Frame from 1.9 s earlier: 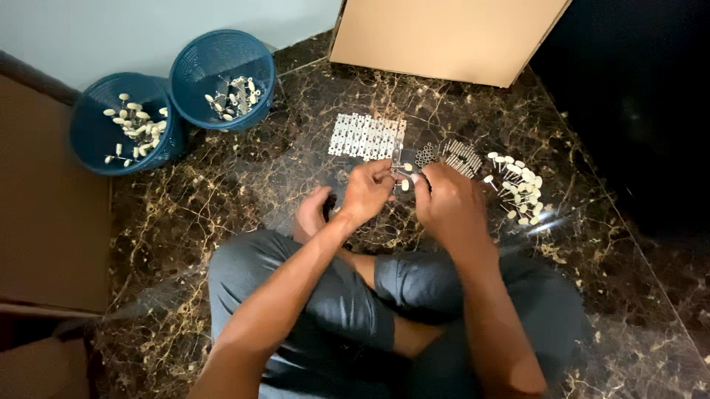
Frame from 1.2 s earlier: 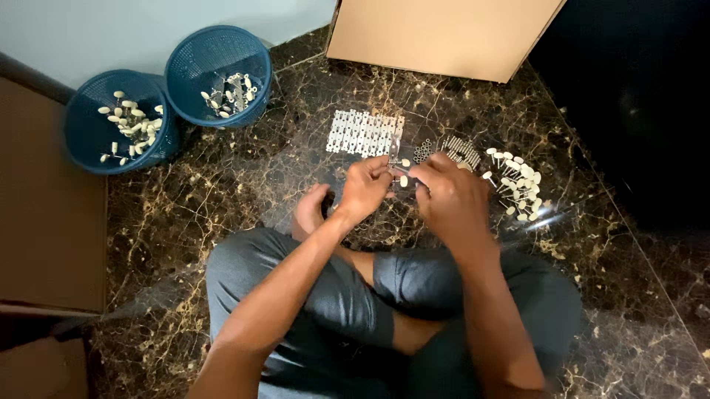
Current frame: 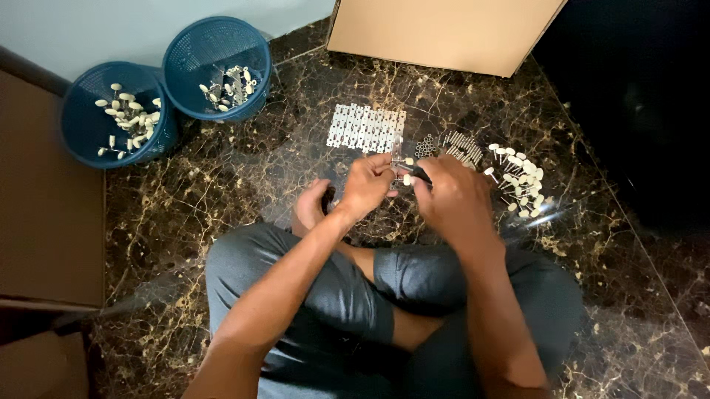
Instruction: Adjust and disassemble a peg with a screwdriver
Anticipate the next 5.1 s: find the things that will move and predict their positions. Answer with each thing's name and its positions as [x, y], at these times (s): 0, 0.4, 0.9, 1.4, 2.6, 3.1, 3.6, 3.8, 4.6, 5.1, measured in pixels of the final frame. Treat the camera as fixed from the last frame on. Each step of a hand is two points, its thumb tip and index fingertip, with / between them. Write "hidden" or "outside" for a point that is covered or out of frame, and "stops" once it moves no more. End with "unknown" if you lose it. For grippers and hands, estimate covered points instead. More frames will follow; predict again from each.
black-handled screwdriver: [416, 171] [413, 171] [418, 171] [414, 170] [415, 158] [411, 168] [410, 166] [450, 145] [443, 164] [442, 163]
metal tuner plate with attached peg: [397, 164] [398, 165] [398, 164] [397, 165] [393, 163] [396, 166] [396, 166] [387, 162] [383, 156] [383, 157]
tuning peg with cream knob: [406, 161] [407, 163] [408, 161] [407, 162] [402, 156] [400, 157] [398, 158] [397, 158] [391, 148] [392, 149]
left hand: [399, 168]/[403, 158] [396, 174]/[403, 159] [398, 169]/[400, 158] [399, 172]/[403, 161] [394, 167]/[399, 155] [398, 170]/[405, 158] [397, 172]/[403, 163] [389, 171]/[393, 159] [384, 158]/[381, 151] [383, 160]/[385, 153]
right hand: [416, 182]/[419, 172] [423, 181]/[416, 178] [422, 181]/[421, 175] [427, 183]/[418, 172] [405, 172]/[412, 164] [402, 167]/[406, 171] [403, 173]/[406, 178] [427, 160]/[425, 163] [441, 178]/[440, 191] [438, 179]/[440, 190]

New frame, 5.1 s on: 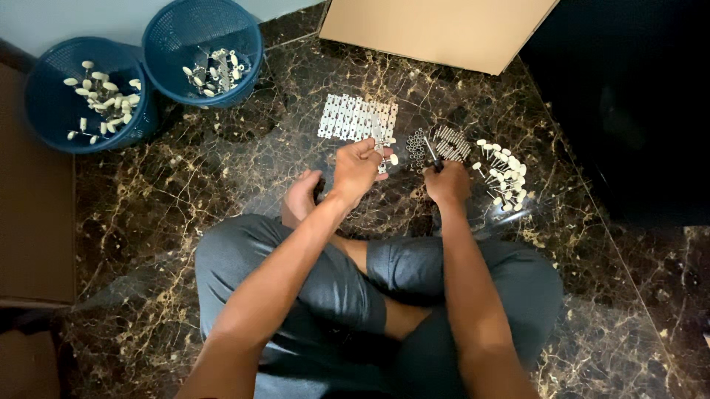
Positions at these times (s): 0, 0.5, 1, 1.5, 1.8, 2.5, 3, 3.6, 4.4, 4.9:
black-handled screwdriver: [434, 156] [431, 157] [436, 145] [431, 147] [439, 146] [456, 153] [500, 133] [462, 136] stops
metal tuner plate with attached peg: [379, 149] [383, 148] [397, 153] [400, 157] [402, 158] [395, 164] [409, 163] [397, 165] stops
tuning peg with cream knob: [389, 141] [393, 143] [408, 147] [411, 151] [409, 153] [393, 158] [415, 166] [404, 169] stops
small metal tuner post: hidden hidden hidden hidden hidden [408, 157] [478, 144] hidden hidden hidden
left hand: [380, 151]/[382, 144] [385, 153]/[385, 144] [400, 157]/[402, 146] [405, 162]/[410, 151] [405, 162]/[414, 151] [396, 163]/[411, 151] [405, 165]/[416, 158] [392, 170]/[399, 166] stops
right hand: [429, 172]/[431, 183] [431, 170]/[429, 184] [412, 156]/[407, 145] [405, 159]/[405, 160] [410, 157]/[410, 157] [414, 157]/[414, 151] [491, 142]/[488, 146] [463, 150]/[466, 141] stops

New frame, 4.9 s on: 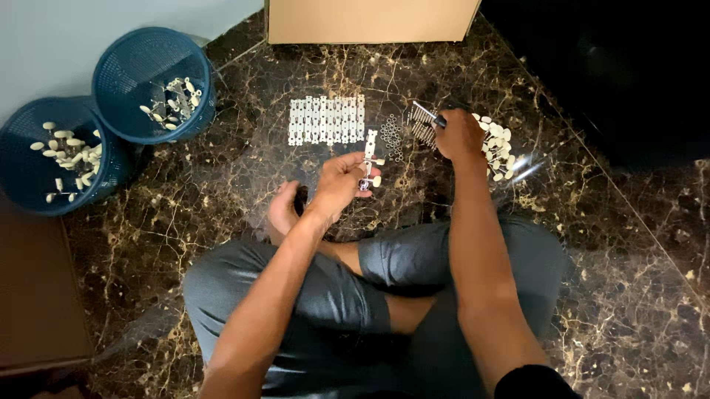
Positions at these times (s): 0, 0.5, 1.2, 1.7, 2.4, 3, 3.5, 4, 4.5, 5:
black-handled screwdriver: [433, 115] [405, 124] [393, 175] [402, 162] [412, 157] [444, 126] [509, 103] [478, 115] [470, 117] [473, 110]
metal tuner plate with attached peg: [367, 160] [363, 153] [359, 150] [361, 148] [365, 149] [354, 144] [350, 137] stops
tuning peg with cream knob: [376, 162] [372, 147] [367, 152] [372, 154] [374, 155] [395, 146] [500, 117] [474, 125] hidden hidden
left hand: [363, 167]/[372, 159] [361, 157]/[367, 146] [363, 161]/[364, 143] [365, 163]/[365, 143] [367, 165]/[370, 145] [357, 157]/[360, 139] [352, 150]/[353, 134] stops
right hand: [438, 126]/[440, 115] [385, 138]/[384, 127] [374, 158]/[372, 146] [378, 149]/[373, 149] [377, 150]/[373, 144] [398, 142]/[401, 134] [496, 117]/[496, 115] [476, 129]/[477, 130] [473, 127]/[473, 132] [474, 120]/[478, 125]

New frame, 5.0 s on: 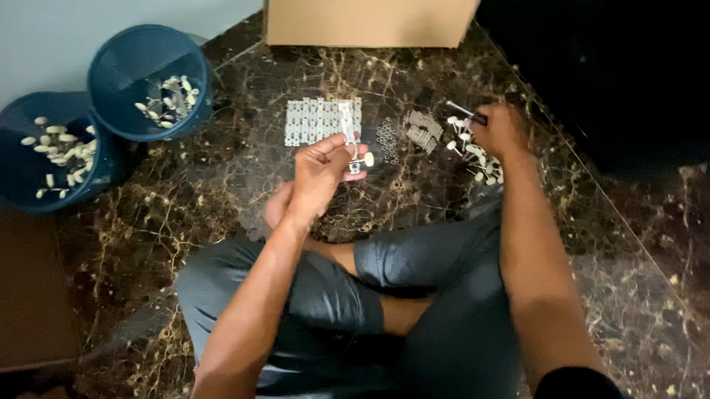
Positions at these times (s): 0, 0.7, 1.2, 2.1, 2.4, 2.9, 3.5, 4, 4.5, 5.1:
black-handled screwdriver: [470, 114] [397, 150] [402, 139] [368, 151] [367, 153] [366, 154] [363, 158] [364, 160] [367, 163] [372, 158]
metal tuner plate with attached peg: [349, 137] [356, 135] [357, 128] [319, 109] [322, 109] [331, 118] [340, 122] [340, 127] [342, 128] [347, 125]
left hand: [353, 149]/[355, 135] [354, 146]/[359, 128] [371, 160]/[367, 141] [339, 132]/[337, 118] [342, 133]/[341, 120] [338, 137]/[342, 122] [339, 146]/[344, 132] [344, 153]/[358, 150] [342, 153]/[355, 155] [347, 151]/[353, 148]
right hand: [471, 124]/[475, 129] [366, 159]/[361, 145] [374, 140]/[369, 132] [369, 160]/[370, 143] [366, 158]/[367, 144] [367, 161]/[367, 152] [367, 165]/[368, 153] [370, 169]/[370, 156] [370, 168]/[363, 157] [382, 160]/[391, 175]

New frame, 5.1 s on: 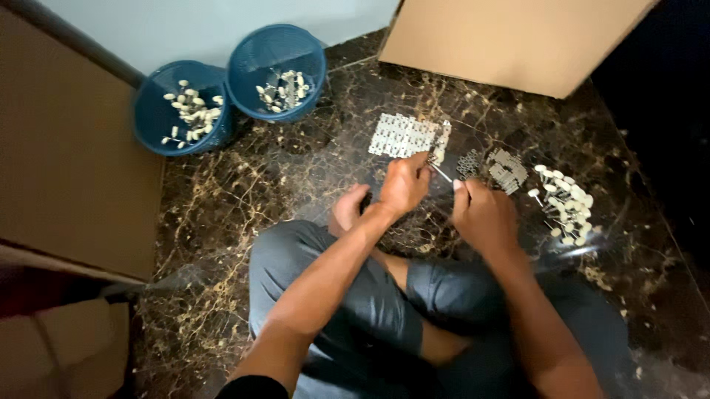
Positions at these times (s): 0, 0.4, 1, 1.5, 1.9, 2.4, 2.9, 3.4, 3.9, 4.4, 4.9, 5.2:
right hand: [462, 186]/[466, 202] [454, 186]/[460, 179] [464, 185]/[471, 203] [456, 187]/[455, 178] [455, 182]/[468, 199] [453, 188]/[460, 177] [453, 186]/[453, 181] [454, 183]/[460, 182] [454, 182]/[471, 195] [451, 184]/[465, 174] [456, 186]/[455, 181] [453, 182]/[460, 179]

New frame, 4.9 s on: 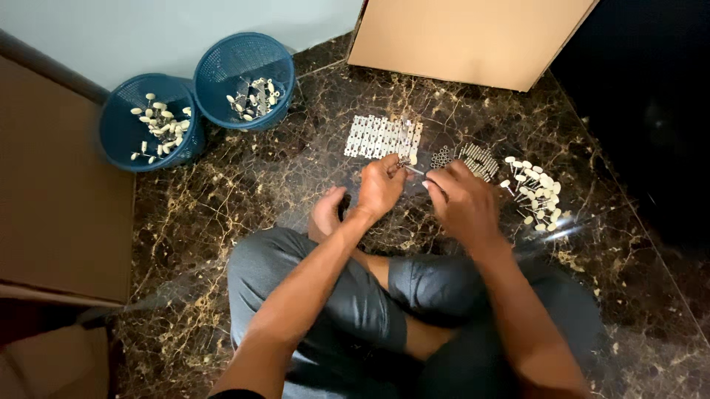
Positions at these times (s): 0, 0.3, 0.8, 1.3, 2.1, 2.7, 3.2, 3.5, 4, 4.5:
right hand: [429, 183]/[427, 178] [426, 180]/[432, 176] [431, 183]/[429, 176] [433, 179]/[441, 189] [436, 179]/[441, 190] [436, 179]/[441, 192] [426, 187]/[430, 178] [432, 182]/[435, 175] [435, 179]/[440, 185] [433, 184]/[439, 173]

